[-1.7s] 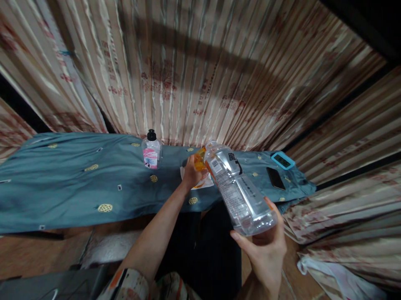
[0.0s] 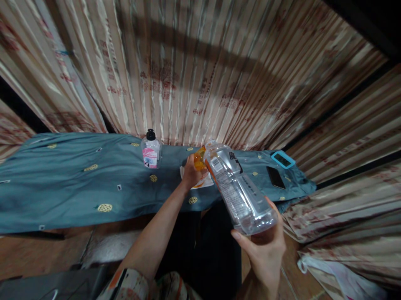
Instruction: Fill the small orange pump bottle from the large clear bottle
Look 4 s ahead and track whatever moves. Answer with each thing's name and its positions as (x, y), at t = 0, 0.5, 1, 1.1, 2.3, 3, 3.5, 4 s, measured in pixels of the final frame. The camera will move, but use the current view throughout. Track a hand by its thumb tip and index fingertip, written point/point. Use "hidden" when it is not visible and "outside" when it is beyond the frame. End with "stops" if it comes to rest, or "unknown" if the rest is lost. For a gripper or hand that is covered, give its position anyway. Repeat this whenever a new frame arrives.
large clear plastic bottle: (238, 188) (238, 188) (238, 188) (238, 188) (242, 185) (244, 183) (246, 185) (247, 186)
right hand: (230, 224)/(263, 199) (230, 225)/(263, 199) (232, 225)/(264, 198) (233, 223)/(267, 198) (245, 220)/(255, 204) (251, 216)/(256, 203) (250, 220)/(259, 206) (252, 221)/(261, 207)

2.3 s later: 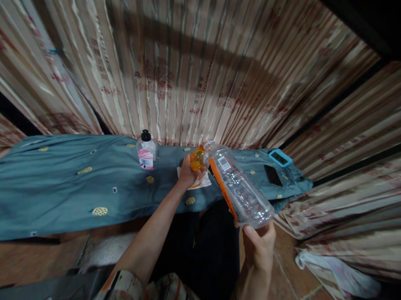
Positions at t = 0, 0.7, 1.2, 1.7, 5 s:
right hand: (242, 221)/(252, 204) (247, 217)/(252, 204) (247, 220)/(256, 206) (248, 221)/(257, 207) (242, 226)/(261, 201)

